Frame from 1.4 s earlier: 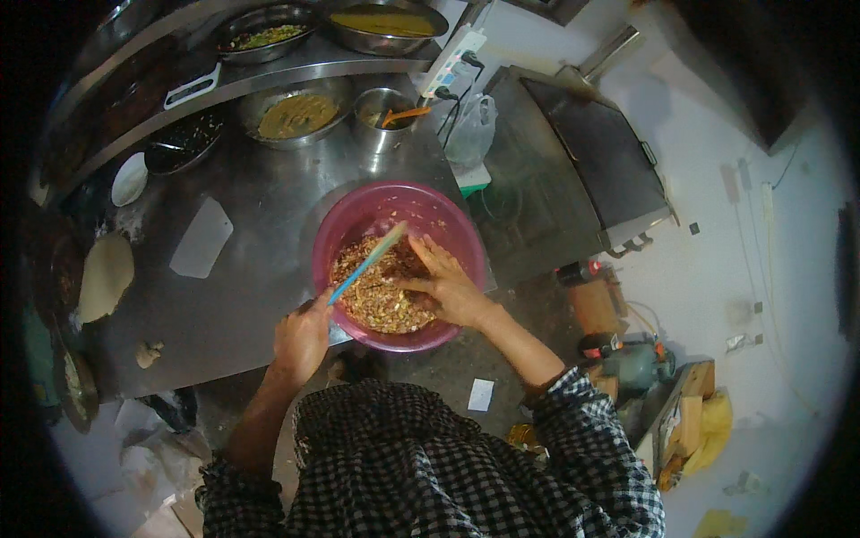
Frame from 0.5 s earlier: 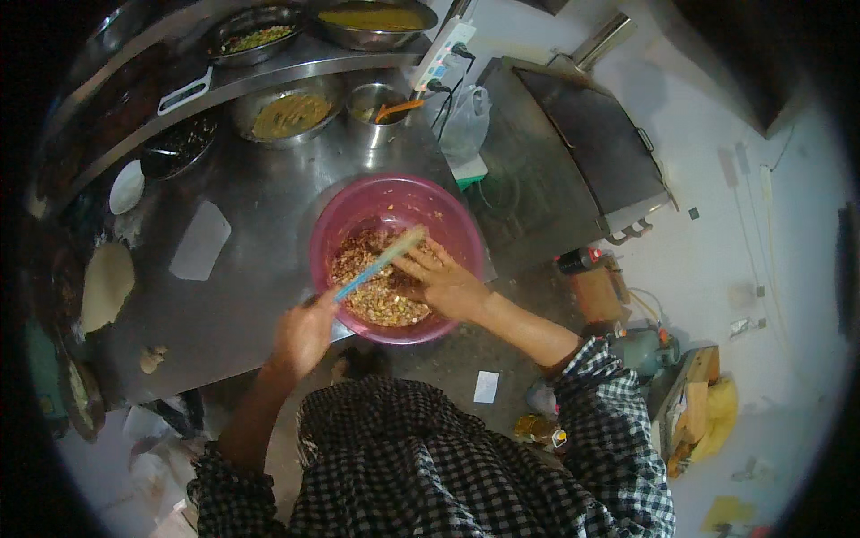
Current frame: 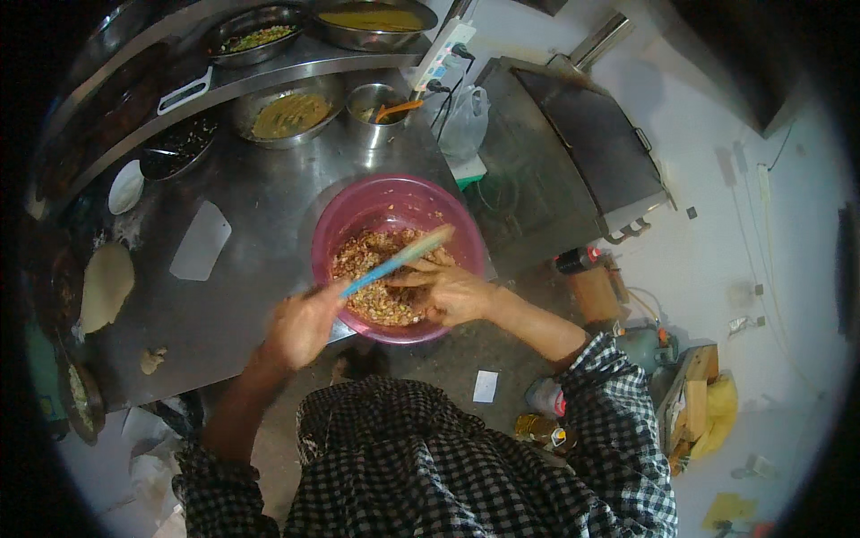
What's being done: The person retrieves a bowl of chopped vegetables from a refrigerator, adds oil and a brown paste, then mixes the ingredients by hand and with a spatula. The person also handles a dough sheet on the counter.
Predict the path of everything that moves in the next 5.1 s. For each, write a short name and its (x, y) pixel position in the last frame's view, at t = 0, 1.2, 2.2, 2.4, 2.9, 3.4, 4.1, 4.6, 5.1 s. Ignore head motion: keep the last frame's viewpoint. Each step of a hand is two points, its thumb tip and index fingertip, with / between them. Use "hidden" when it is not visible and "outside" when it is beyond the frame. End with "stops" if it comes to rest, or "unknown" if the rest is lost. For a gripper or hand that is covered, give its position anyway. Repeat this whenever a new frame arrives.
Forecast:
blue-handled spatula: (394, 262) (368, 255) (413, 266) (401, 267) (370, 245) (374, 259) (366, 283) (364, 262) (398, 295)
left hand: (336, 302)/(342, 282) (323, 293)/(324, 279) (355, 321)/(355, 297) (349, 321)/(350, 300) (335, 295)/(334, 273) (329, 297)/(333, 277) (330, 302)/(335, 288) (336, 286)/(344, 275) (356, 305)/(361, 295)
right hand: (437, 316)/(433, 316) (431, 299)/(404, 295) (430, 220)/(434, 208) (427, 224)/(424, 218) (496, 224)/(418, 219) (472, 235)/(412, 246) (498, 232)/(433, 201) (474, 257)/(437, 214) (483, 239)/(439, 182)

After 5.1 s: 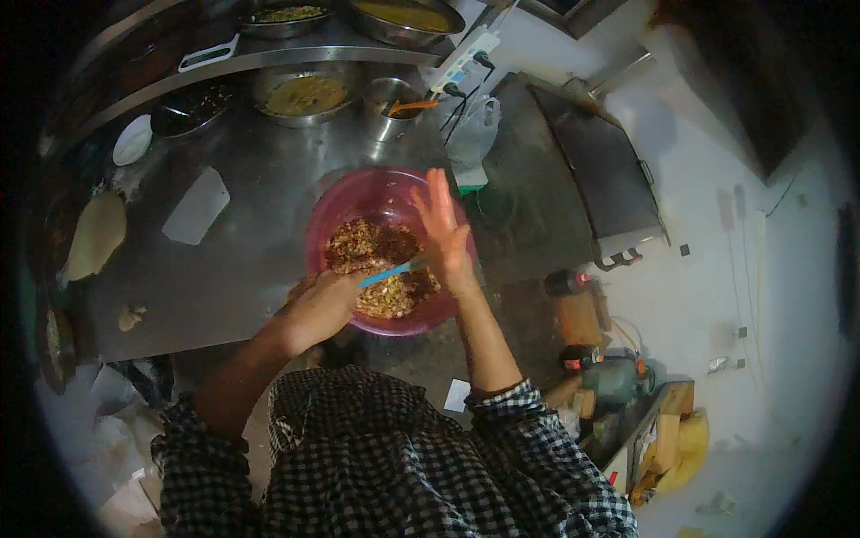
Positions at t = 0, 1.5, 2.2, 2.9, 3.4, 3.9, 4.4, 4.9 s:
blue-handled spatula: (390, 273) (402, 281) (408, 274) (416, 266) stops
left hand: (343, 289)/(349, 280) (384, 267)/(388, 266) (126, 360)/(139, 353) (97, 368)/(109, 368) (99, 377)/(109, 374) (83, 380)/(92, 376) (83, 372)/(92, 374) (86, 372)/(93, 372)
right hand: (478, 237)/(442, 180) (570, 242)/(534, 214) (96, 255)/(89, 224) (100, 208)/(102, 201) (82, 237)/(90, 223) (86, 260)/(87, 234) (90, 205)/(93, 207) (117, 227)/(118, 205)

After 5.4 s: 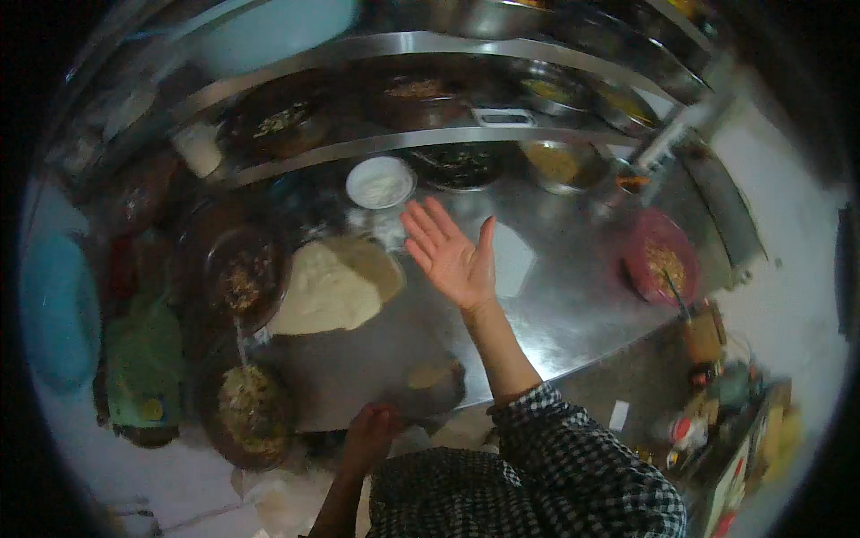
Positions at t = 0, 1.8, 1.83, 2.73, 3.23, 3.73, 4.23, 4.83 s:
metal spoon: hidden (345, 190) (386, 187) hidden hidden hidden hidden hidden
red-handled metal tongs: hidden hidden hidden (738, 472) (738, 472) (727, 478) (721, 486) (732, 489)
left hand: (385, 416)/(390, 411) (302, 180)/(297, 191) (335, 171)/(329, 182) (650, 253)/(650, 244) (743, 298)/(744, 297) (744, 324)/(741, 322) (758, 326)/(757, 325) (756, 339)/(755, 338)
right hand: (496, 214)/(432, 200) (643, 388)/(633, 387) (649, 392)/(638, 391) (725, 435)/(719, 430) (749, 424)/(745, 423) (729, 477)/(723, 485) (724, 483)/(723, 497) (735, 490)/(730, 490)

